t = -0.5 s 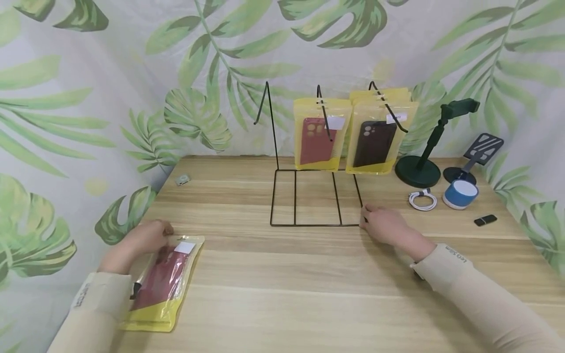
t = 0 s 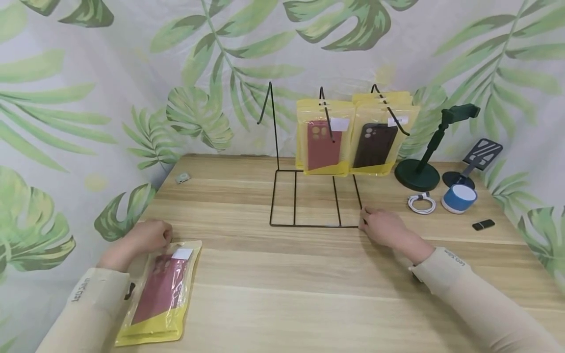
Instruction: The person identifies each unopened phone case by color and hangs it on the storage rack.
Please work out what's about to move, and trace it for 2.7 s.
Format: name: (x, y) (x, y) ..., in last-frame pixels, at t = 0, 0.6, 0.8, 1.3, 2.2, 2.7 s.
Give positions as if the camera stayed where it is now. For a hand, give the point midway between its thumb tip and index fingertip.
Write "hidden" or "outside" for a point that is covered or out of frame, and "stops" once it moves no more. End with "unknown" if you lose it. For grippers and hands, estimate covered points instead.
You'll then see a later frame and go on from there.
red phone case in yellow package: (162, 290) (178, 271) (198, 264) (242, 232) (319, 195) (324, 174)
left hand: (156, 240) (175, 219) (189, 213) (220, 200) (301, 150) (310, 131)

